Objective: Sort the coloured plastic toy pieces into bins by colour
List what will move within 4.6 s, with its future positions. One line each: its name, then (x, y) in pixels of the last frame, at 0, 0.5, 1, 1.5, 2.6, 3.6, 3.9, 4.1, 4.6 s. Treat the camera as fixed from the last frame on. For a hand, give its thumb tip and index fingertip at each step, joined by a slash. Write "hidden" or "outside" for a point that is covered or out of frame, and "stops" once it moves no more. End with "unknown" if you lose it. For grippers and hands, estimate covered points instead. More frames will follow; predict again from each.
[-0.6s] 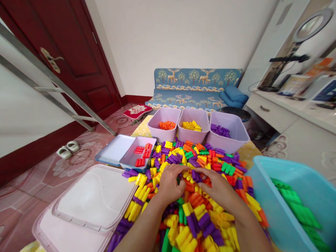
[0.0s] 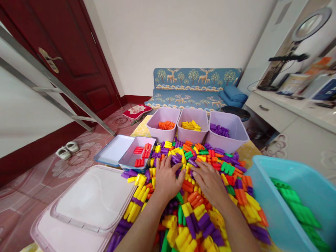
purple toy piece: (197, 174) (198, 172) (221, 144) hidden hidden hidden hidden hidden hidden
purple toy piece: (176, 160) (177, 164) (175, 163) (182, 169) hidden hidden hidden hidden hidden
bunch of orange toy pieces: hidden hidden hidden hidden (209, 184) (204, 174) (201, 171) (186, 178) (193, 172)
left hand: (183, 170)/(182, 163) (180, 168)/(175, 170) (176, 166)/(175, 159) (184, 172)/(182, 158) (191, 186)/(192, 169) (185, 175)/(186, 163) (187, 176)/(189, 176) (190, 182)/(191, 179) (184, 173)/(185, 169)
right hand: (195, 173)/(190, 168) (196, 170)/(201, 167) (222, 151)/(224, 143) (184, 178)/(184, 162) (207, 193)/(201, 171) (200, 177)/(197, 168) (196, 176)/(195, 163) (185, 183)/(182, 169) (192, 176)/(192, 173)

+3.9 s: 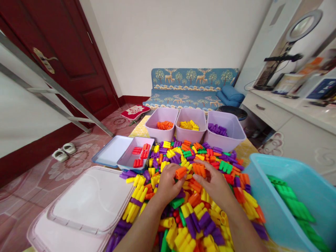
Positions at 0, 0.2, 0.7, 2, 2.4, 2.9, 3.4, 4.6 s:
bunch of orange toy pieces: (199, 170) (184, 177) (191, 171) (183, 172) (170, 150) (169, 125) (166, 125) (166, 125)
left hand: (185, 175)/(187, 175) (189, 181)/(189, 178) (183, 172)/(184, 169) (183, 173)/(185, 168) (170, 151)/(167, 144) (175, 133)/(170, 121) (176, 174)/(183, 157) (184, 166)/(185, 153)
right hand: (194, 175)/(193, 162) (183, 182)/(181, 168) (190, 175)/(191, 172) (188, 173)/(185, 169) (192, 171)/(190, 163) (198, 169)/(196, 162) (198, 178)/(197, 171) (201, 170)/(199, 167)

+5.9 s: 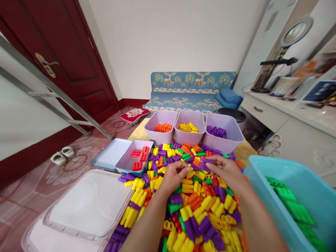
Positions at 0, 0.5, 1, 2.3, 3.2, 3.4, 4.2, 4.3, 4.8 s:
bunch of purple toy pieces: (207, 165) (195, 166) (192, 169) (192, 179) (212, 181) (202, 181) (186, 168) stops
yellow toy piece: hidden hidden hidden hidden hidden hidden (196, 166) (197, 166) (200, 173)
left hand: (191, 168)/(188, 172) (187, 168)/(190, 163) (191, 171)/(192, 162) (186, 176)/(189, 160) (181, 188)/(183, 172) (185, 189)/(188, 169) (197, 176)/(194, 157) (197, 176)/(194, 158) (194, 173)/(191, 171)
right hand: (206, 161)/(206, 158) (197, 170)/(190, 161) (191, 176)/(187, 169) (192, 182)/(191, 165) (211, 183)/(205, 165) (204, 184)/(196, 168) (195, 174)/(192, 158) (195, 174)/(193, 158) (192, 172)/(191, 166)

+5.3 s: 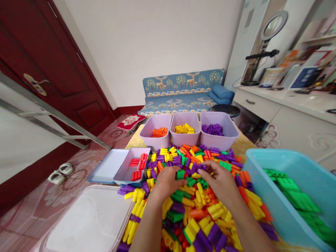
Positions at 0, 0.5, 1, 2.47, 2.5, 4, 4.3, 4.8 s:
bunch of purple toy pieces: (202, 167) (207, 176) (203, 183) hidden hidden hidden hidden hidden
bunch of yellow toy pieces: hidden hidden hidden hidden hidden (197, 171) (195, 169) (195, 164)
left hand: (186, 182)/(182, 175) (179, 201)/(181, 181) (178, 174)/(181, 168) (190, 182)/(191, 167) (191, 182)/(192, 168) (188, 170)/(188, 164) (191, 173)/(191, 166) (190, 170)/(190, 166)
right hand: (199, 171)/(199, 168) (209, 179)/(205, 175) (206, 180)/(202, 176) (199, 177)/(193, 164) (199, 178)/(193, 165) (199, 169)/(196, 167) (197, 166)/(196, 166) (200, 164)/(201, 163)

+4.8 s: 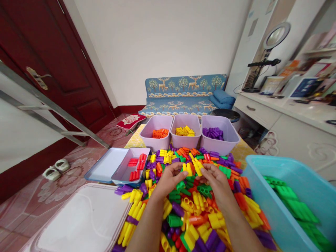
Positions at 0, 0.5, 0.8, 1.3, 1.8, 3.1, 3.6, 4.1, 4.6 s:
bunch of yellow toy pieces: (194, 167) (191, 170) (196, 173) (199, 168) (197, 137) (184, 132) (184, 132) (184, 132) hidden
left hand: (190, 173)/(189, 168) (190, 175)/(191, 174) (189, 175)/(191, 173) (186, 169)/(187, 176) (184, 168)/(185, 172) (188, 185)/(192, 174) (190, 176)/(191, 170) (191, 177)/(191, 169) (187, 173)/(188, 169)
right hand: (200, 168)/(201, 167) (191, 173)/(191, 168) (191, 175)/(192, 175) (199, 169)/(201, 165) (197, 125)/(196, 130) (194, 183)/(191, 173) (192, 174)/(190, 175) (191, 172)/(193, 171) unknown

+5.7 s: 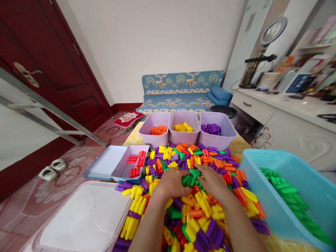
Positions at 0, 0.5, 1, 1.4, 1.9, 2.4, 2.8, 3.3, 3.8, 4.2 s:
bunch of green toy pieces: (191, 178) (192, 168) (191, 166) (190, 167) (196, 170) (195, 179) (197, 174) (186, 174) (188, 175) (198, 169)
left hand: (189, 190)/(192, 177) (191, 175)/(193, 164) (185, 164)/(188, 160) (183, 162)/(181, 160) (186, 164)/(192, 160) (175, 191)/(178, 179) (176, 170)/(179, 165) (181, 178)/(187, 165) (181, 180)/(188, 173) (185, 179)/(192, 172)
right hand: (201, 177)/(194, 164) (195, 168)/(192, 159) (191, 172)/(190, 162) (194, 176)/(195, 175) (191, 171)/(191, 163) (188, 182)/(186, 179) (194, 176)/(189, 170) (195, 185)/(186, 178) (195, 179)/(189, 176) (199, 169)/(197, 165)

